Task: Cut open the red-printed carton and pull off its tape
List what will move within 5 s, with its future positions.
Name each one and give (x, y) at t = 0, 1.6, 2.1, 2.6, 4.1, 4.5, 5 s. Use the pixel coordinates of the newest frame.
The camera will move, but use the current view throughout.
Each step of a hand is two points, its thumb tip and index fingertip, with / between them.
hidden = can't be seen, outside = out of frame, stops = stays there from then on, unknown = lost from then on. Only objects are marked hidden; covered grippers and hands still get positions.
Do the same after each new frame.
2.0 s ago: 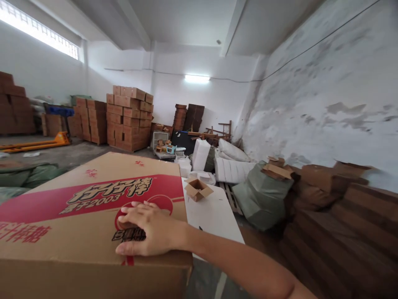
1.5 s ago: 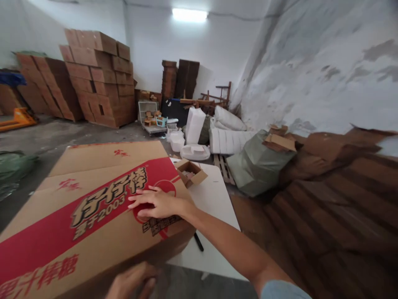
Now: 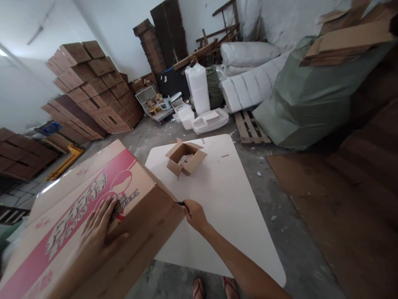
red-printed cardboard carton: (96, 224) (86, 238) (20, 255) (55, 260) (79, 233) (101, 214) (103, 213)
black utility knife: (184, 206) (170, 223) (141, 272) outside hidden hidden (195, 240)
left hand: (125, 229)/(114, 200) (128, 218)/(119, 190) outside/(52, 278) (71, 298)/(67, 255) (77, 252)/(76, 235) (99, 239)/(84, 216) (100, 237)/(85, 216)
right hand: (184, 206)/(183, 208) (166, 207)/(166, 214) unknown

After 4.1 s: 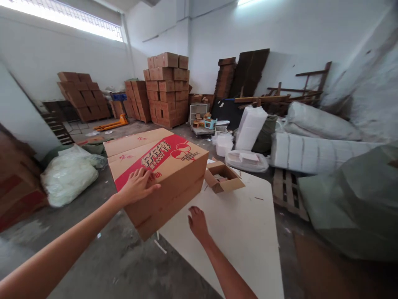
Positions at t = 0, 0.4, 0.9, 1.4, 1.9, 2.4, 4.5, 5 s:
red-printed cardboard carton: (159, 176) (162, 174) (164, 175) (161, 174) (157, 172) (157, 171) (73, 189) (73, 172)
left hand: (159, 186)/(152, 176) (170, 188)/(162, 168) (170, 187)/(162, 169) (159, 185)/(156, 168) (176, 175)/(166, 159) (170, 178)/(162, 160) (46, 225)/(58, 220) unknown
right hand: (191, 217)/(188, 211) (179, 206)/(174, 201) (177, 206)/(172, 202) (198, 180)/(201, 178) (200, 190)/(203, 193) (191, 202)/(194, 204) (18, 209)/(42, 200) (88, 159)/(96, 161)

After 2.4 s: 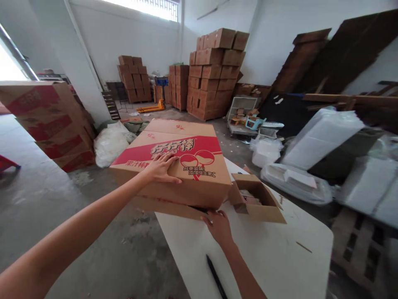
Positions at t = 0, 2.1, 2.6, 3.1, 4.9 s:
red-printed cardboard carton: (171, 168) (100, 160) (105, 145) (129, 136) (177, 98)
left hand: (181, 182)/(179, 157) (80, 182)/(88, 182) unknown
right hand: (201, 215)/(204, 218) (56, 167)/(72, 165) (119, 137)/(124, 139) (149, 134)/(148, 133) (176, 95)/(176, 98)

